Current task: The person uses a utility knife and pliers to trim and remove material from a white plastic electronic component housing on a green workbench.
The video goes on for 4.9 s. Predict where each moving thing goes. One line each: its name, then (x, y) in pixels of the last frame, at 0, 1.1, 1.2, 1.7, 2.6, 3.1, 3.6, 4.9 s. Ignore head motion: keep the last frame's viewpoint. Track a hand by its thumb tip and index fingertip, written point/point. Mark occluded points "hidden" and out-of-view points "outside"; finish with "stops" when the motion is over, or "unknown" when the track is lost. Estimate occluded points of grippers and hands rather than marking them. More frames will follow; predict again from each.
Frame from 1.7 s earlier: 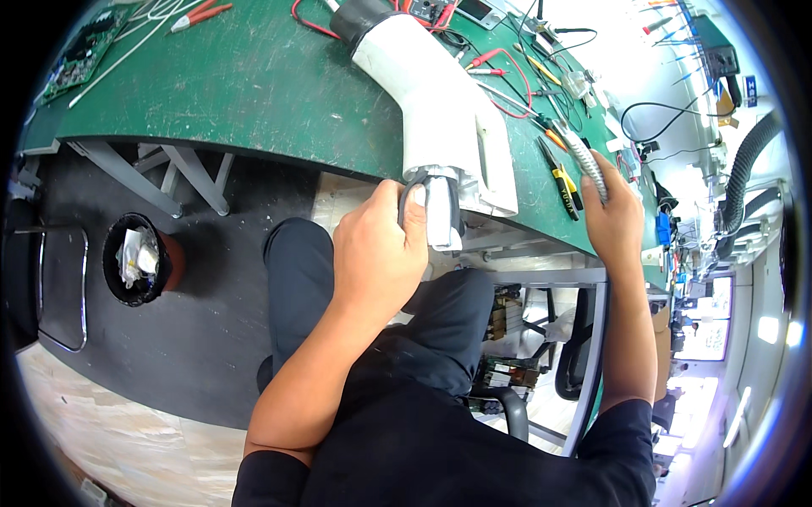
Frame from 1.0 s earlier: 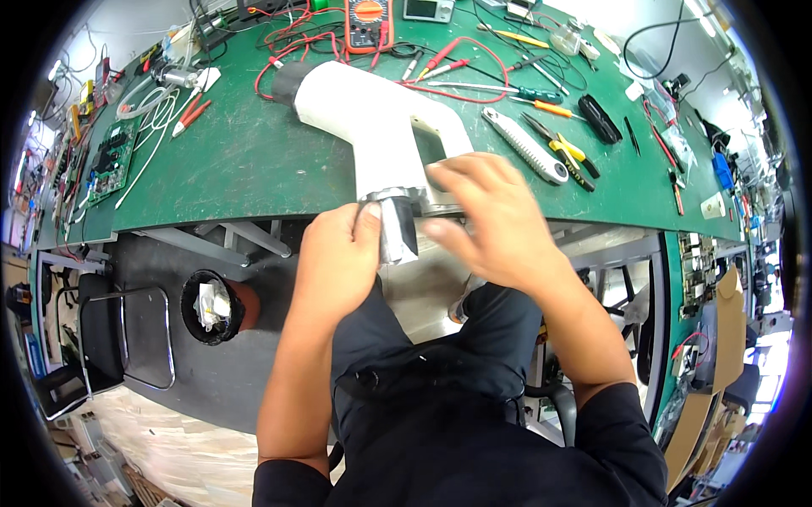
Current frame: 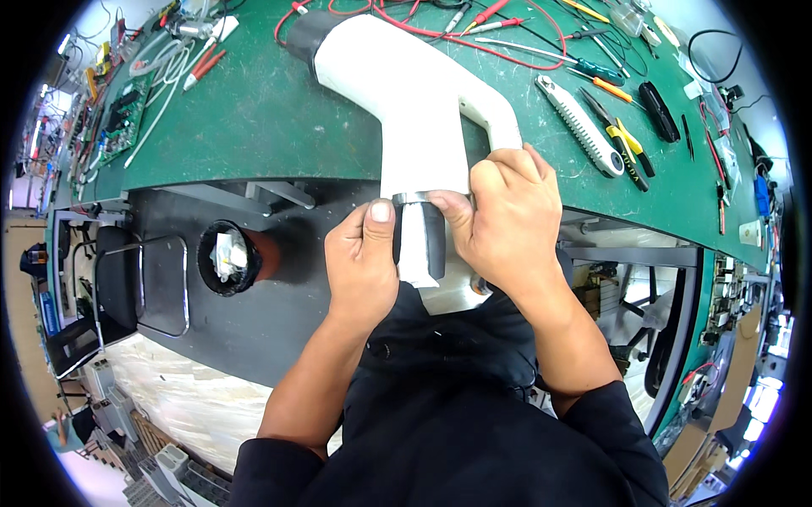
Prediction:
white plastic charging-gun housing: (416, 106) (414, 90) (413, 89) (409, 78) (408, 99) (404, 99) (380, 67) (375, 76)
left hand: (379, 194)/(411, 221) (403, 183)/(419, 205) (409, 180)/(412, 204) (414, 253)/(419, 207) (408, 245)/(421, 214) (382, 186)/(459, 184) (528, 177)/(378, 67) (340, 277)/(359, 203)
right hand: (426, 198)/(477, 193) (460, 168)/(492, 175) (462, 163)/(490, 172) (461, 165)/(493, 173) (506, 177)/(509, 165) (430, 250)/(430, 199) (517, 55)/(533, 53) (339, 283)/(322, 250)

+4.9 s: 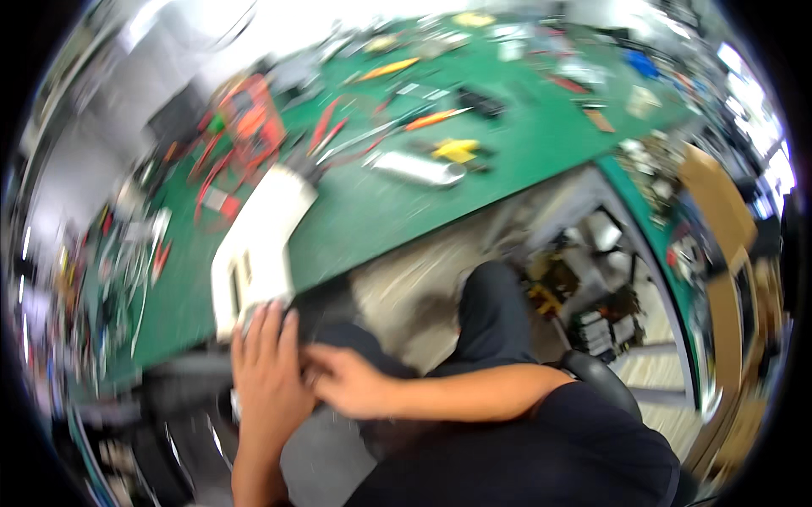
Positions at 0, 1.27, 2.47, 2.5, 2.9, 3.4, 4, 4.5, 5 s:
white plastic charging-gun housing: (261, 234) (253, 248) (247, 219) (247, 218) (232, 231) (261, 253) (269, 250) stops
white and silver utility knife: (416, 167) (413, 162) (280, 336) (277, 337) (304, 324) (350, 294) (329, 326) (314, 321) (315, 317)
left hand: (312, 371)/(293, 317) (276, 327)/(264, 319) (183, 259)/(187, 275) (183, 258)/(187, 274) (212, 282)/(209, 291) (319, 339)/(282, 327) (287, 342)/(276, 344) (289, 343)/(275, 342) (296, 346)/(279, 350)
right hand: (315, 378)/(294, 361) (420, 171)/(425, 150) (284, 346)/(276, 342) (281, 347)/(271, 340) (308, 326)/(297, 320) (346, 298)/(338, 287) (325, 338)/(322, 313) (317, 332)/(328, 323) (338, 327)/(339, 321)

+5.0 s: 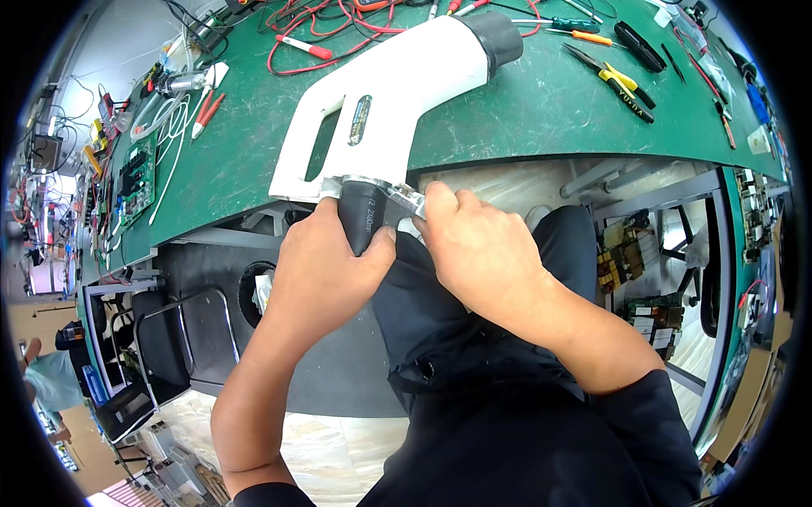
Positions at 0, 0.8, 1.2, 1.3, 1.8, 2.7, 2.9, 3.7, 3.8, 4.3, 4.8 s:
white plastic charging-gun housing: (383, 101) (422, 81) stops
white and silver utility knife: (416, 204) (440, 179) (441, 180) (440, 179) (446, 166) (443, 176) (444, 177) (451, 180) (451, 179) (450, 179) (444, 180)
left hand: (383, 237)/(351, 237) (423, 212)/(374, 214) (416, 215)/(375, 210) (414, 215)/(375, 209) (445, 175)/(419, 198) (451, 169)/(432, 209) (452, 171)/(431, 210) (464, 181)/(428, 209) (464, 181)/(428, 209) (462, 180)/(427, 210) (455, 178)/(429, 209)
right hand: (443, 225)/(450, 219) (472, 202)/(479, 191) (470, 202)/(479, 191) (470, 203)/(478, 191) (470, 201)/(479, 183) (470, 204)/(479, 196) (468, 204)/(478, 199) stops

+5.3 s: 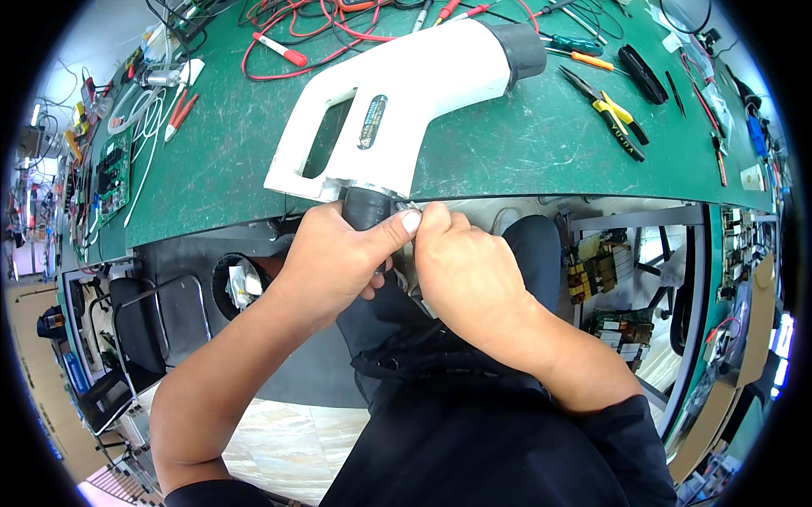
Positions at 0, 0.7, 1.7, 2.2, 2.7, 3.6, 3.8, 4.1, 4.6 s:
white plastic charging-gun housing: (397, 99) (398, 99) (392, 93) (385, 97) (388, 95) (382, 121) (355, 127) (358, 126) (362, 127)
white and silver utility knife: (412, 205) (412, 203) (546, 119) stops
left hand: (421, 215)/(393, 240) (423, 220)/(385, 231) (373, 219)/(350, 193) (352, 217)/(337, 177) (333, 220)/(339, 185) (310, 226)/(318, 203) (310, 218)/(306, 205) (311, 212)/(300, 208) (256, 172)/(273, 187)
right hand: (431, 241)/(440, 234) (426, 239)/(440, 232) (523, 134)/(531, 103) (402, 218)/(401, 203) (369, 206)/(345, 217) (338, 111)/(351, 99) (320, 118)/(347, 107) (326, 113)/(347, 107) (334, 108)/(358, 104)

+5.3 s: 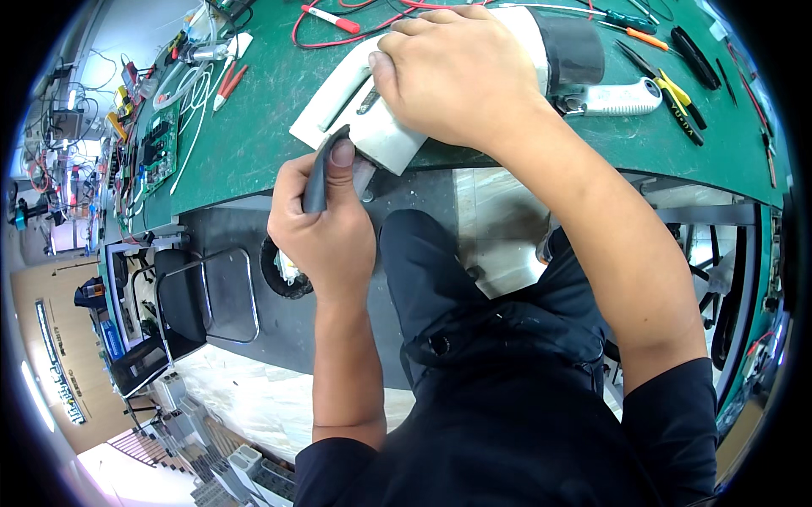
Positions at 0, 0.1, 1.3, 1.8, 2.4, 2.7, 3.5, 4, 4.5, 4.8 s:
white plastic charging-gun housing: (419, 82) (420, 81) (431, 79) (429, 77) (430, 80) (436, 81) (464, 94) (484, 98) stops
left hand: (344, 147)/(336, 155) (331, 130)/(329, 138) (379, 151)/(391, 180) (366, 147)/(383, 172) (405, 181)/(390, 169) (439, 242)/(411, 183) (535, 90)/(531, 67) (573, 105)/(538, 99) (574, 90)/(537, 95) (576, 85)/(536, 92)
right hand: (386, 58)/(415, 59) (388, 55)/(417, 58) (391, 205)/(395, 238) (400, 205)/(398, 236) (393, 204)/(381, 241) (452, 224)/(411, 227) (583, 163)/(602, 140) (596, 180)/(622, 142) (617, 148)/(616, 135) (611, 173)/(617, 163)

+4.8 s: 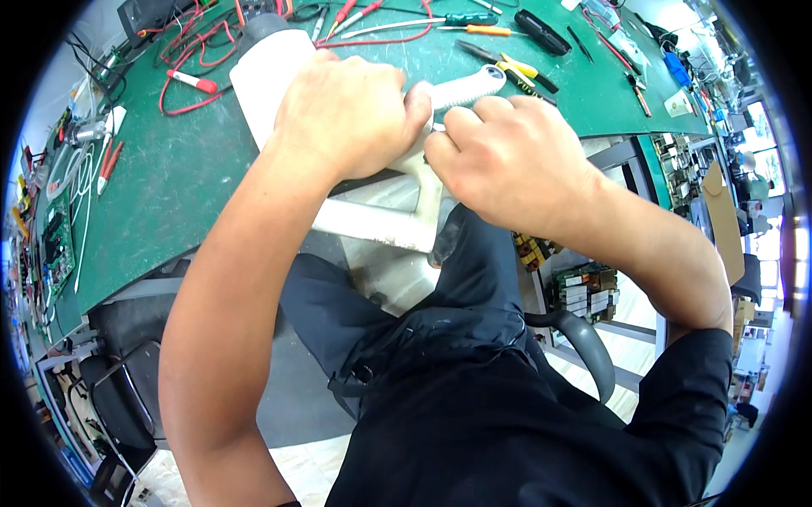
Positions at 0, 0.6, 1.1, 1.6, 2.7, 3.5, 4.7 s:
white plastic charging-gun housing: (324, 131) (317, 130) (294, 119) (301, 127) (290, 138) (282, 128) (288, 121)
white and silver utility knife: (459, 91) (459, 91) (450, 95) (485, 73) (427, 173) (430, 169) (453, 155)
left hand: (411, 91)/(376, 108) (403, 105)/(372, 115) (384, 276)/(389, 274) (420, 200)/(421, 208) (376, 182)/(424, 182) (376, 181)/(423, 202) (373, 171)/(411, 186)
right hand: (460, 158)/(463, 147) (454, 133)/(470, 139) (479, 99)/(462, 63) (516, 106)/(501, 78) (493, 151)/(447, 123) (505, 162)/(458, 124) (528, 172)/(466, 99)

